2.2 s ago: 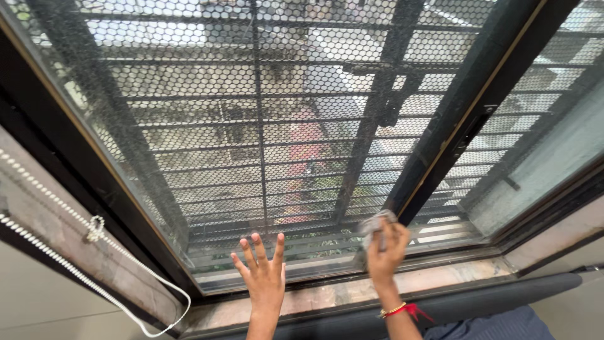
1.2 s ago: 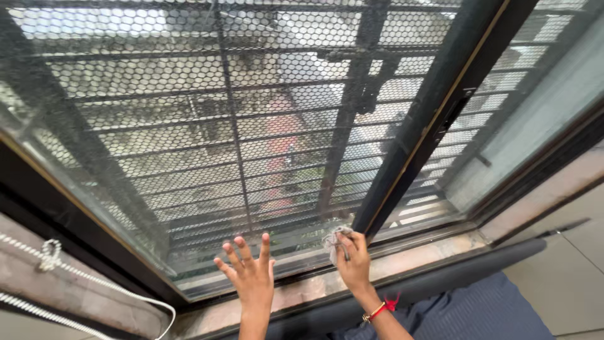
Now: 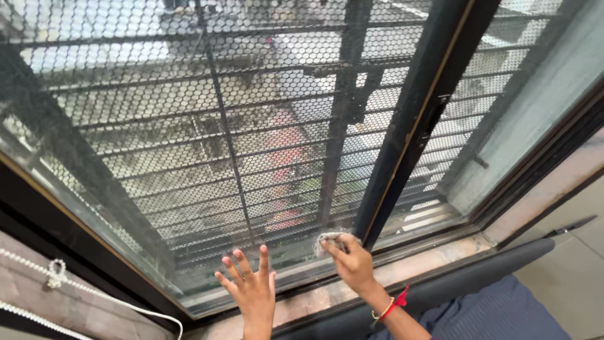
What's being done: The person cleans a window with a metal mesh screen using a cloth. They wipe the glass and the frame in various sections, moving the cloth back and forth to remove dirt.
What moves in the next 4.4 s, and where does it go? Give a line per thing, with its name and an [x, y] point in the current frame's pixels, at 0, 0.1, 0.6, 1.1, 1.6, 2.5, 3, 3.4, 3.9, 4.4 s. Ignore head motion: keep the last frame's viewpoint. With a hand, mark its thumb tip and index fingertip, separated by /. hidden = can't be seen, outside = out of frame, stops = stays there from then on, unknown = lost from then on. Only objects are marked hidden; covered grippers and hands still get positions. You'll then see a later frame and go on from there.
grey cleaning cloth: [331, 243] [348, 228] [360, 217] [353, 228] [369, 214] [342, 232] [338, 241] [319, 249] [291, 251] [279, 240]
left hand: [276, 272]/[264, 246] [274, 271]/[263, 245] [278, 266]/[256, 243] [275, 270]/[255, 242] [273, 271]/[255, 244] [256, 267]/[254, 244] [270, 278]/[254, 248] [271, 311]/[250, 288] [284, 303]/[273, 290] [269, 250]/[259, 239]
right hand: [338, 247]/[330, 238] [351, 232]/[347, 227] [359, 225]/[367, 206] [357, 229]/[365, 208] [368, 220]/[375, 204] [345, 241]/[339, 232] [343, 241]/[346, 230] [331, 250]/[331, 239] [292, 250]/[298, 238] [301, 258]/[307, 227]

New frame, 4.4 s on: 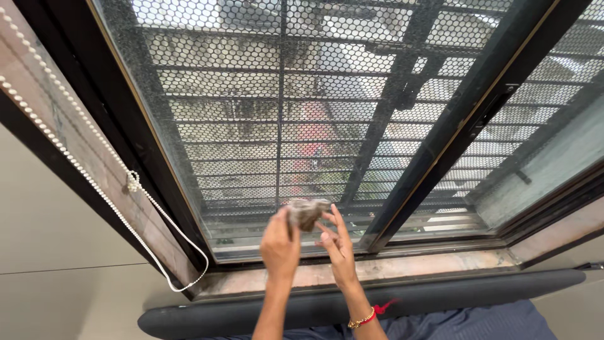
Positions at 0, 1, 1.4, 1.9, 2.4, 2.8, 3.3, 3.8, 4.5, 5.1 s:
grey cleaning cloth: [306, 212] [247, 221] [220, 233] [205, 224] [210, 235] [208, 237] [212, 236] [217, 240] [208, 225] [235, 237]
left hand: [295, 220]/[287, 207] [250, 231]/[250, 218] [229, 236]/[233, 227] [208, 232]/[198, 216] [215, 241]/[201, 228] [214, 241]/[200, 234] [220, 248]/[208, 233] [221, 244]/[209, 232] [218, 233]/[203, 222] [239, 242]/[233, 231]
right hand: [324, 233]/[334, 206] [322, 242]/[338, 213] [319, 246]/[334, 214] [318, 247]/[334, 217] [284, 310]/[282, 305] [297, 312]/[297, 302] [297, 255]/[290, 237] [300, 259]/[294, 235] [303, 262]/[296, 239] [307, 259]/[306, 228]

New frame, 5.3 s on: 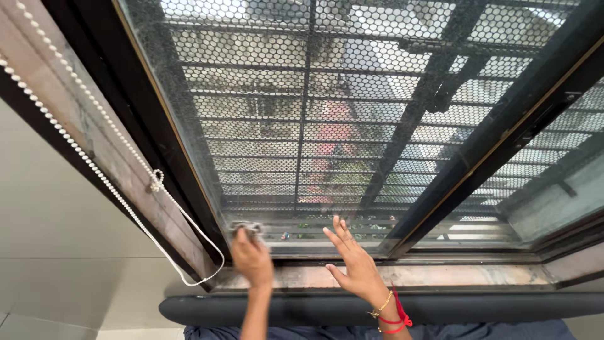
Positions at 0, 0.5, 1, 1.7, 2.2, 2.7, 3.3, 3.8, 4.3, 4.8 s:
grey cleaning cloth: [247, 231] [337, 251] [332, 262] [371, 219] [389, 225] [378, 231] [388, 226] [390, 224] [378, 229] [383, 230]
left hand: [254, 237]/[241, 228] [333, 249]/[331, 235] [331, 257]/[321, 232] [271, 234]/[302, 216] [269, 235]/[303, 219] stops
right hand: [328, 265]/[327, 229] [358, 257]/[368, 230] [339, 262]/[339, 251] [366, 232]/[373, 215] [390, 233]/[394, 223] [380, 234]/[387, 228] [390, 232]/[392, 224] [393, 232]/[396, 222] [386, 232]/[393, 219] [391, 236]/[396, 220]

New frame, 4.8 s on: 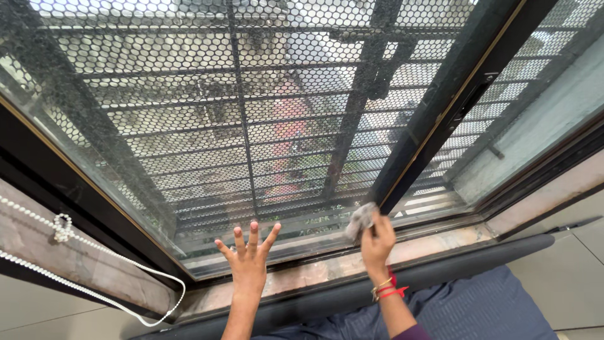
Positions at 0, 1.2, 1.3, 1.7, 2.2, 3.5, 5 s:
grey cleaning cloth: [361, 220] [346, 221] [350, 219] [345, 219] [365, 208] [368, 206] [351, 214]
left hand: [242, 248]/[277, 225] [242, 248]/[277, 225] [242, 247]/[277, 224] [243, 248]/[277, 225] [242, 248]/[276, 225] [244, 247]/[278, 225] [264, 242]/[261, 215]
right hand: [368, 224]/[371, 208] [335, 232]/[346, 215] [343, 226]/[351, 210] [349, 228]/[342, 214] [362, 219]/[359, 204] [366, 213]/[366, 197] [357, 224]/[352, 207]

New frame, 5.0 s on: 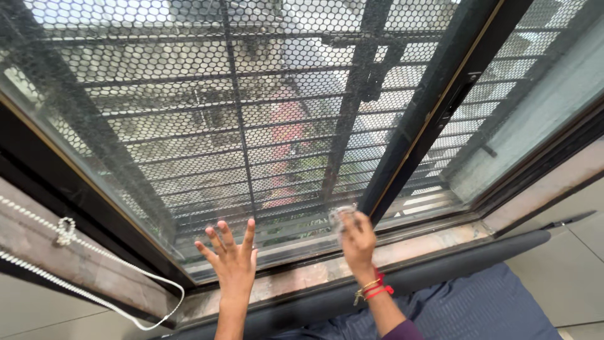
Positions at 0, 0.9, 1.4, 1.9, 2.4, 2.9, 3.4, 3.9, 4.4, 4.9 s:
grey cleaning cloth: [343, 219] [367, 208] [350, 211] [324, 223] [304, 232] [314, 224] [332, 219] [351, 213] stops
right hand: [350, 229]/[343, 212] [374, 210]/[379, 192] [352, 219]/[352, 204] [327, 231]/[322, 222] [319, 237]/[309, 231] [326, 230]/[313, 224] [342, 224]/[332, 218] [355, 218]/[352, 200] [352, 216]/[355, 203] [353, 218]/[353, 211]

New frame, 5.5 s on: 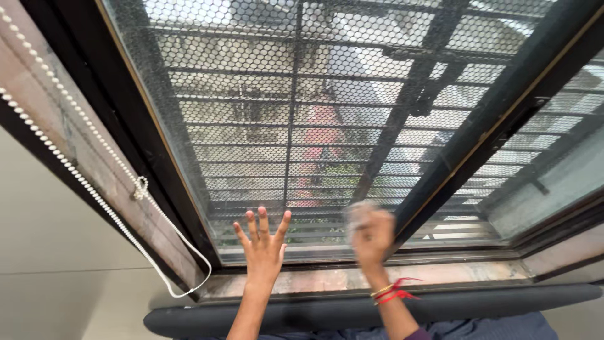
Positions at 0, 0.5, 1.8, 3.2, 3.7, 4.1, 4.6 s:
grey cleaning cloth: [361, 215] [320, 220] [305, 219] [306, 225] [288, 213] [250, 222] [219, 224]
left hand: [286, 241]/[289, 213] [266, 242]/[246, 212] [264, 244]/[253, 213] [305, 255]/[285, 234] [291, 226]/[291, 211] [256, 231]/[257, 219] [223, 235]/[220, 222]
right hand: [362, 223]/[366, 213] [328, 229]/[324, 225] [314, 226]/[303, 220] [312, 231]/[308, 212] [316, 234]/[318, 217] [337, 230]/[344, 212] [345, 231]/[349, 212]

